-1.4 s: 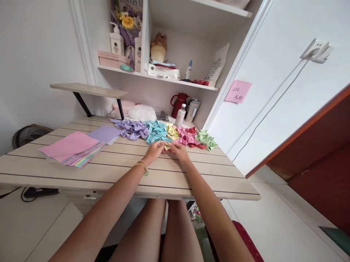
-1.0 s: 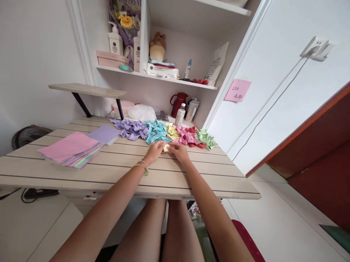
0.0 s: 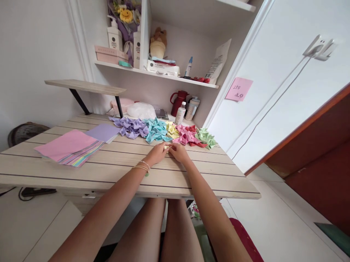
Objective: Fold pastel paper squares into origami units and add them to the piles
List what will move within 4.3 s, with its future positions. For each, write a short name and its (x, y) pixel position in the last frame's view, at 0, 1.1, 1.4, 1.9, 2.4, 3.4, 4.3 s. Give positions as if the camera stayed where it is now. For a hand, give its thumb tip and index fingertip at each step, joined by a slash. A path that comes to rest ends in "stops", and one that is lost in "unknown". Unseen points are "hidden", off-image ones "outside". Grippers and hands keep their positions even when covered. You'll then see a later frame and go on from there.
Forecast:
left hand: (169, 150)/(171, 147) (167, 147)/(169, 149) (166, 146)/(167, 149) (166, 143)/(167, 147) (167, 143)/(167, 146) (167, 144)/(167, 146) (170, 144)/(168, 143)

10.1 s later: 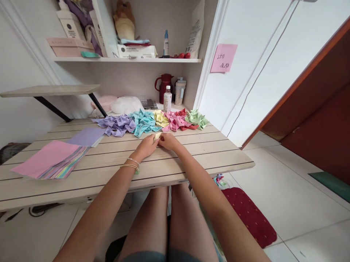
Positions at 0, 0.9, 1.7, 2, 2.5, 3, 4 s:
left hand: (158, 140)/(157, 143) (159, 140)/(157, 143) (159, 140)/(158, 143) (159, 140)/(157, 143) (159, 140)/(157, 143) (155, 133)/(157, 138) (159, 134)/(156, 135)
right hand: (159, 141)/(160, 142) (159, 141)/(160, 142) (160, 141)/(160, 142) (159, 141)/(160, 142) (159, 142)/(160, 142) (158, 136)/(159, 138) (157, 134)/(157, 135)

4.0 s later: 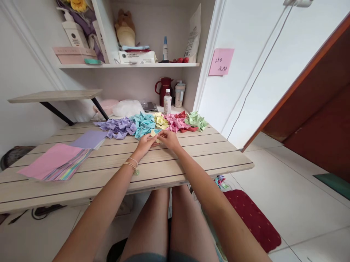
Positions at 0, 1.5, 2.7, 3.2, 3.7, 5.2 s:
pink paper square: (51, 160) (51, 160) hidden (79, 141) (153, 136) (149, 133)
left hand: (159, 137)/(156, 137) (163, 142)/(163, 146) unknown
right hand: (157, 136)/(157, 137) (160, 137)/(158, 132) (159, 137)/(157, 138) (153, 139)/(151, 139) (163, 130)/(164, 125) (156, 143)/(153, 132)

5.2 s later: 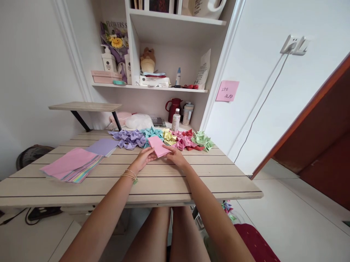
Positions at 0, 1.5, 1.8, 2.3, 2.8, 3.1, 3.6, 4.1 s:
pink paper square: (159, 147) (164, 151) (162, 154) (161, 153) (162, 143) (158, 144) (158, 147) (159, 147)
left hand: (155, 149)/(155, 149) (161, 154)/(161, 155) (161, 156)/(159, 157) (161, 155)/(158, 157) (157, 149)/(153, 149) (160, 153)/(157, 145) (156, 148)/(155, 148) (157, 150)/(154, 150)
right hand: (165, 157)/(162, 146) (165, 150)/(167, 150) (167, 148)/(166, 150) (166, 148)/(165, 148) (169, 148)/(168, 142) (167, 152)/(165, 142) (164, 154)/(161, 146) (168, 148)/(166, 147)

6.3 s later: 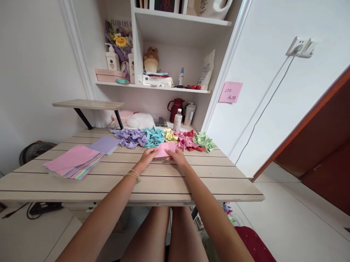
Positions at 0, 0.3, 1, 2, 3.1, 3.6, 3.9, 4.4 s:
left hand: (160, 151)/(160, 153) (160, 153)/(160, 153) (163, 155)/(161, 156) (166, 159)/(165, 156) (165, 157)/(164, 156) (162, 154)/(161, 154) (161, 154)/(161, 153) (158, 154)/(160, 154)

